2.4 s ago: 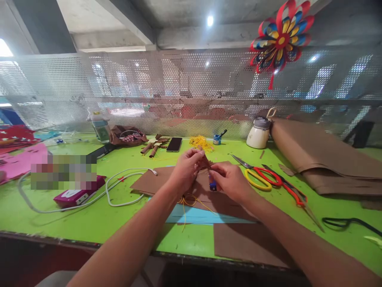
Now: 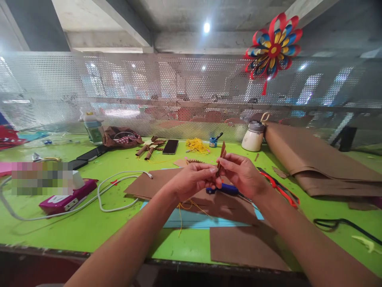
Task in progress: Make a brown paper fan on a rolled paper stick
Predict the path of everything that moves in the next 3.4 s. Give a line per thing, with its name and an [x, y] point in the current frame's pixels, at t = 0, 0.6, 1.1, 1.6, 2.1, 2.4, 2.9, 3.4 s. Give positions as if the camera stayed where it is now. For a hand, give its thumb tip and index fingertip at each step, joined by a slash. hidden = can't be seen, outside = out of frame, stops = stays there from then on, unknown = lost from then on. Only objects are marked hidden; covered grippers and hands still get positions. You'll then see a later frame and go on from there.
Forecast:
left hand: [219, 171]/[221, 181] [221, 171]/[220, 180] [217, 169]/[217, 176] [214, 168]/[213, 177] [215, 168]/[213, 179] [213, 168]/[211, 177] [211, 170]/[204, 173] [208, 165]/[205, 173]
right hand: [220, 162]/[219, 165] [220, 158]/[222, 162] [217, 166]/[215, 164] [214, 164]/[215, 165] [215, 163]/[215, 165] [212, 165]/[214, 167] [212, 168]/[212, 172] [210, 167]/[212, 163]

